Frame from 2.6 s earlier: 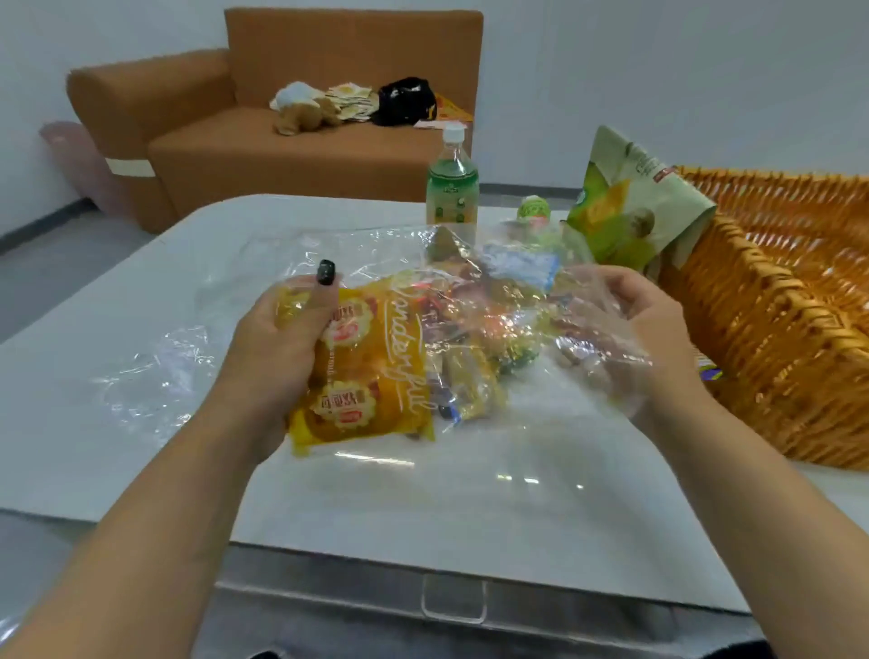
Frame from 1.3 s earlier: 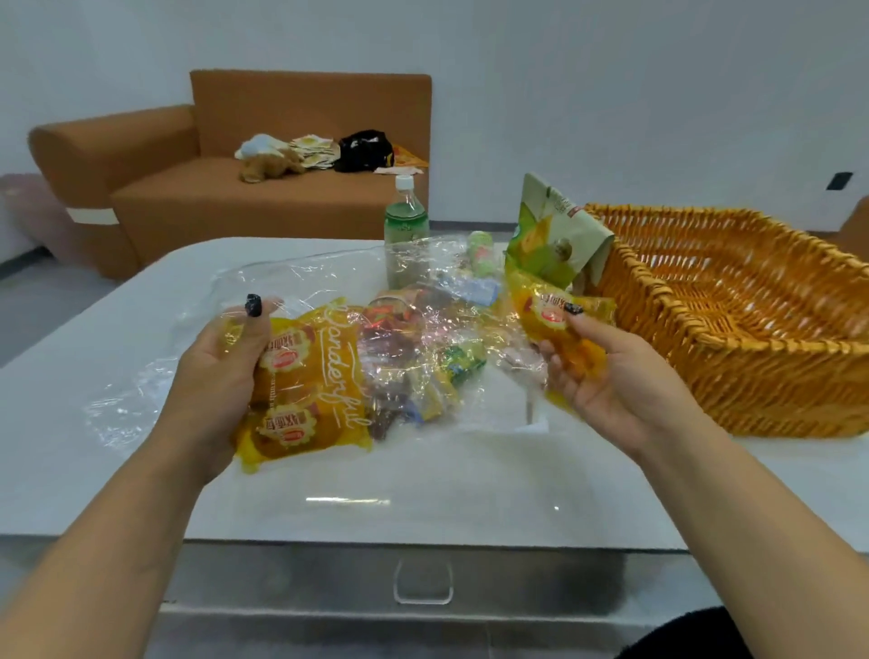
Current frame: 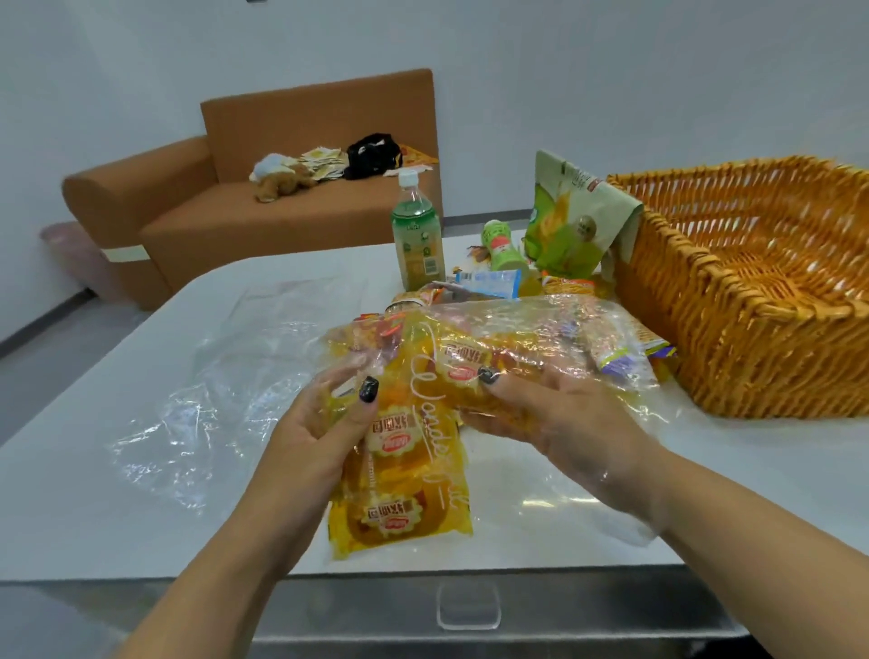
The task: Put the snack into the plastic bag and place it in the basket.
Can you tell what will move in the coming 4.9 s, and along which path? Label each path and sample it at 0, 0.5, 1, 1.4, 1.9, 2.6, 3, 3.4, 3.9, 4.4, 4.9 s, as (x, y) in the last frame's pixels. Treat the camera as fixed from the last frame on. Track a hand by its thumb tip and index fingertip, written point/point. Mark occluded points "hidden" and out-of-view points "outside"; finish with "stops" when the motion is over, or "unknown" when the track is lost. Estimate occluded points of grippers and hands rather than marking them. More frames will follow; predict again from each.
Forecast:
clear plastic bag with yellow bread packs: (468, 414) (492, 439) (510, 478) (499, 495) (480, 484) (404, 389) (377, 358) (393, 342) (395, 383) (462, 406) (450, 400)
yellow wrapped bread pack: (462, 364) (463, 374) (464, 404) (436, 416) (410, 418) (336, 380) (322, 383) (308, 377) (310, 356) (369, 361) (358, 369)
yellow wrapped bread pack: hidden hidden (627, 388) (627, 388) (627, 388) (627, 388) (627, 388) (617, 343) (609, 333) (522, 448) (497, 441)
left hand: (375, 400)/(378, 360) (425, 403)/(423, 380) (453, 430)/(439, 391) (448, 439)/(434, 397) (432, 441)/(400, 417) (330, 394)/(366, 390) (323, 392)/(365, 381) (337, 386)/(360, 368) (323, 386)/(350, 381) (370, 408)/(384, 388) (366, 416)/(379, 392)
right hand: (479, 376)/(469, 362) (496, 397)/(488, 389) (489, 417)/(472, 419) (470, 433)/(447, 421) (453, 417)/(449, 456) (562, 341)/(571, 324) (584, 423)/(602, 355) (612, 354)/(596, 330) (605, 290)/(593, 288) (511, 408)/(493, 334) (504, 431)/(501, 355)

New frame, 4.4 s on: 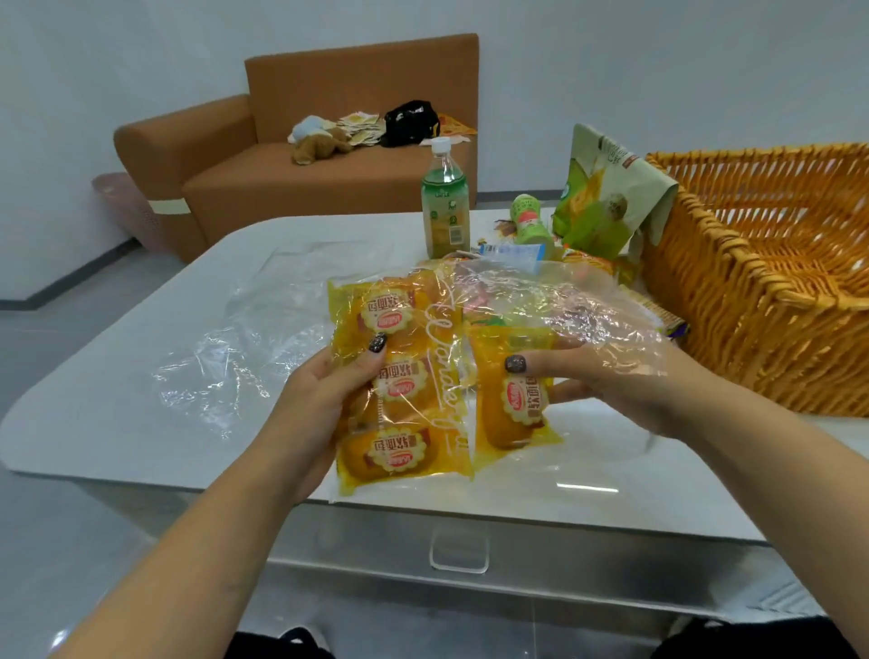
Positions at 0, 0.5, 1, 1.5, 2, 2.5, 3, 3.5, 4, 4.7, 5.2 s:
clear plastic bag with yellow bread packs: (468, 360) (459, 356) (331, 249) (259, 225) (260, 227) (324, 249) (355, 268) (387, 290) (417, 325) (409, 327) (450, 356)
yellow wrapped bread pack: (386, 310) (375, 318) (236, 272) (150, 268) (161, 265) (229, 269) (257, 275) (296, 282) (333, 298) (324, 295) (368, 314)
yellow wrapped bread pack: (515, 390) (496, 390) (347, 249) (257, 216) (252, 214) (326, 235) (375, 263) (417, 292) (458, 351) (441, 341) (479, 376)
yellow wrapped bread pack: hidden hidden hidden (371, 351) (399, 346) (408, 357) (413, 370) (565, 280) (577, 283) (572, 276) (492, 309)
clear packet of brown snack: (419, 348) (419, 348) (419, 348) (419, 348) (464, 341) (515, 333) stops
yellow sachet with blue edge: (467, 360) (467, 360) (467, 360) (467, 360) (467, 360) (471, 358) (475, 355) (495, 368) stops
dark brown chocolate packet: hidden hidden (404, 389) (404, 389) (404, 389) (402, 396) (441, 425) stops
left hand: (383, 351)/(398, 338) (379, 360)/(393, 342) (259, 299)/(298, 285) (181, 280)/(218, 262) (188, 276)/(225, 265) (253, 282)/(284, 272) (282, 293)/(308, 283) (315, 308)/(343, 298) (339, 334)/(363, 322) (329, 325)/(350, 317) (368, 346)/(390, 343)
right hand: (515, 365)/(506, 296) (507, 389)/(514, 321) (580, 297)/(570, 267) (397, 400)/(388, 350) (410, 363)/(391, 317) (394, 353)/(421, 345) (426, 398)/(403, 364) (572, 266)/(554, 259) (586, 286)/(556, 278) (586, 293)/(559, 259) (519, 330)/(502, 300)

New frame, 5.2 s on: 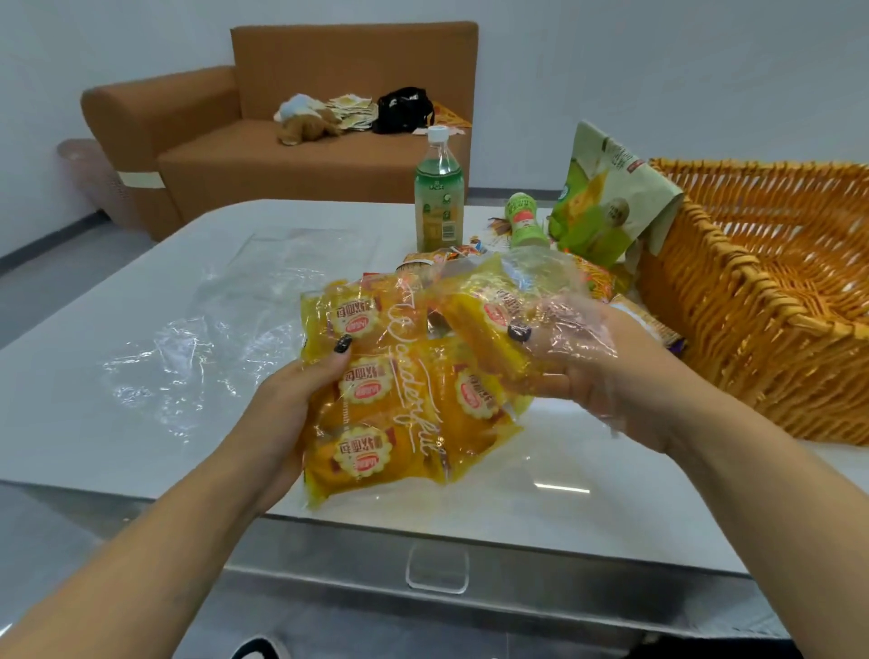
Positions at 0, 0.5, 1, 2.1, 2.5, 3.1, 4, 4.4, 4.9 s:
clear plastic bag with yellow bread packs: (441, 367) (450, 383) (453, 296) (458, 292) (444, 304) (512, 390) (525, 420) (521, 438) (526, 427)
yellow wrapped bread pack: (353, 315) (387, 333) (358, 290) hidden hidden (595, 462) (594, 502) (587, 516) (594, 484)
yellow wrapped bread pack: (475, 395) (496, 421) (506, 323) (464, 301) (444, 290) (467, 372) (480, 411) (483, 412) (481, 401)
yellow wrapped bread pack: (492, 319) (478, 330) (459, 237) hidden hidden (563, 336) (576, 365) (575, 379) (577, 365)
left hand: (351, 352)/(376, 348) (384, 381)/(404, 363) (373, 324)/(412, 319) (509, 376)/(439, 254) (393, 288)/(409, 236) (438, 321)/(455, 289) (439, 364)/(458, 315) (423, 347)/(462, 325) (423, 354)/(414, 340)
right hand: (520, 344)/(501, 308) (473, 358)/(558, 322) (653, 193)/(612, 197) (543, 218)/(471, 234) (586, 244)/(599, 171) (595, 298)/(554, 296) (629, 339)/(594, 326) (627, 351)/(598, 328) (640, 348)/(639, 345)

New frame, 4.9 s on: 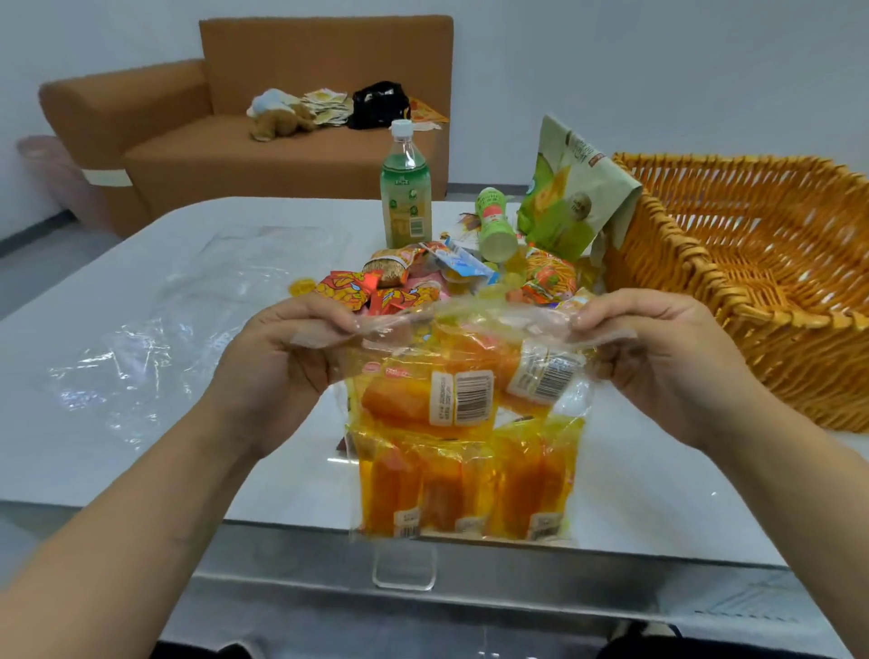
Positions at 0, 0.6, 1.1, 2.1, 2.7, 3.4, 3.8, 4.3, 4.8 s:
clear plastic bag with yellow bread packs: (468, 424) (471, 454) (473, 484) (482, 540) (511, 499) (462, 450) (469, 414) (659, 300) (862, 178)
yellow wrapped bread pack: (534, 478) (539, 507) (543, 541) (553, 602) (592, 555) (545, 493) (558, 464) hidden hidden
yellow wrapped bread pack: (424, 398) (434, 415) (444, 439) (459, 488) (479, 451) (427, 398) (426, 368) hidden hidden
yellow wrapped bread pack: (516, 360) (525, 388) (531, 412) hidden (569, 419) (539, 371) (543, 350) hidden hidden
left hand: (360, 352)/(358, 338) (352, 358)/(342, 363) (433, 386)/(382, 385) (446, 426)/(453, 400) (434, 396)/(452, 418) (361, 343)/(400, 345) (353, 314)/(392, 309) (390, 378)/(392, 347) (403, 389)/(404, 360)
right hand: (584, 341)/(578, 338) (603, 356)/(602, 371) (584, 381)/(575, 407) (469, 407)/(499, 405) (541, 322)/(548, 373) (528, 344)/(510, 350) (521, 321)/(503, 330) unknown

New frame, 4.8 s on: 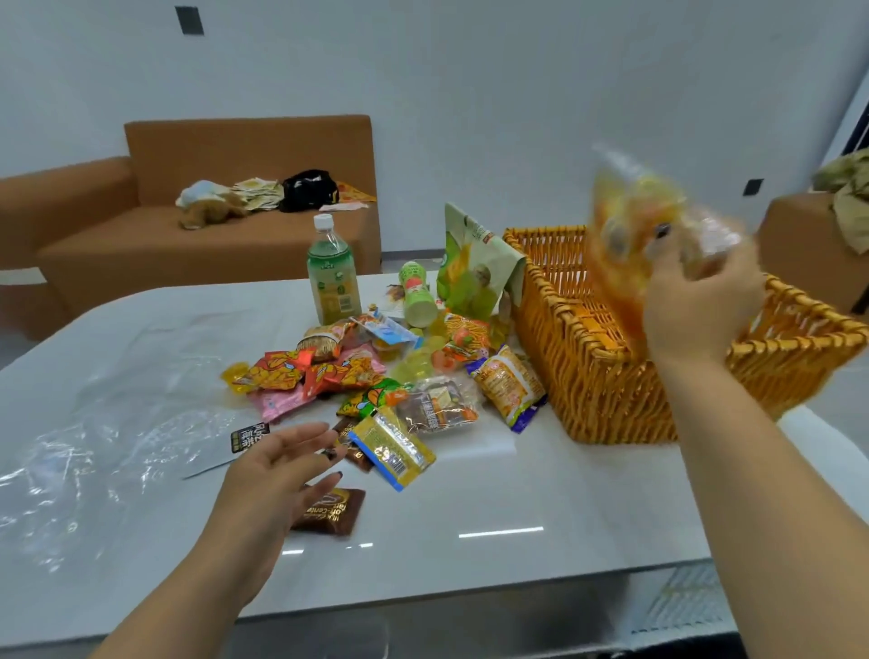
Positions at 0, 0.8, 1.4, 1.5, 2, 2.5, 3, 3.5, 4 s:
clear plastic bag with yellow bread packs: (652, 251) (589, 286) (568, 287) (570, 286) (556, 300) stops
empty clear plastic bag with white lettering: (68, 482) (68, 482) (68, 482) (68, 482) (68, 482) (68, 482) (36, 495) (5, 491) (293, 382)
left hand: (332, 460)/(332, 432) (318, 467)/(322, 437) (313, 474)/(322, 442) (319, 471)/(326, 441) (341, 466)/(347, 434) (269, 458)/(275, 433) (158, 466)/(167, 434) (85, 454)/(105, 426) (237, 457)/(288, 406)
right hand: (683, 243)/(693, 251) (638, 290)/(637, 296) (596, 300)/(605, 309) (587, 299)/(603, 308) (585, 287)/(584, 303) (392, 497)/(387, 474) (311, 527)/(310, 509) (316, 522)/(314, 498) (375, 410)/(360, 357)

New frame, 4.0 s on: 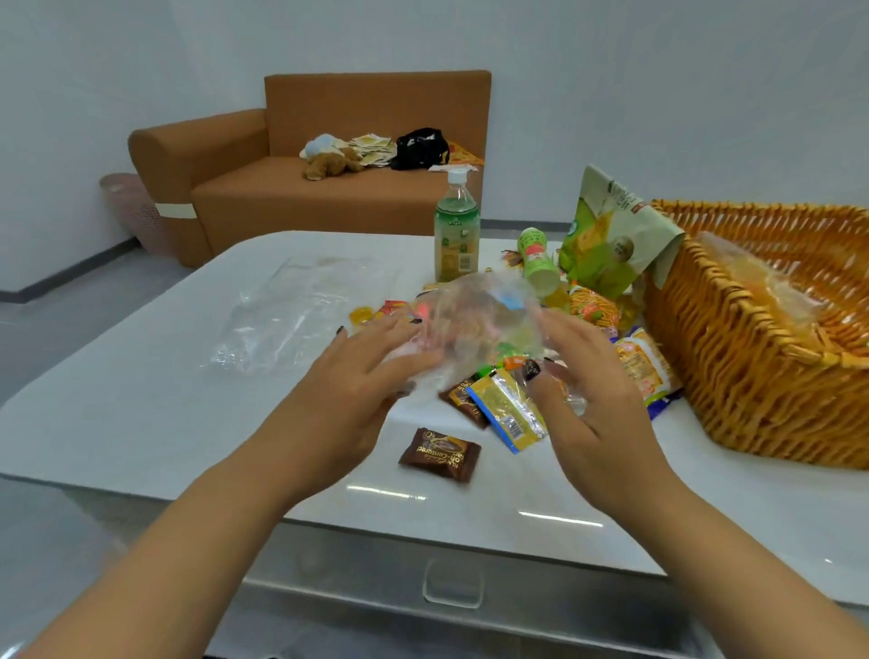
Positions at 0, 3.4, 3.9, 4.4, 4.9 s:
empty clear plastic bag with white lettering: (475, 323) (619, 462) (600, 484) (544, 462) (374, 333)
left hand: (386, 389)/(441, 349) (478, 503)/(473, 391) (473, 541)/(450, 366) (432, 524)/(403, 371) (349, 412)/(282, 327)
right hand: (534, 367)/(521, 311) (458, 471)/(469, 363) (434, 501)/(417, 452) (481, 427)/(457, 406) (565, 369)/(555, 347)

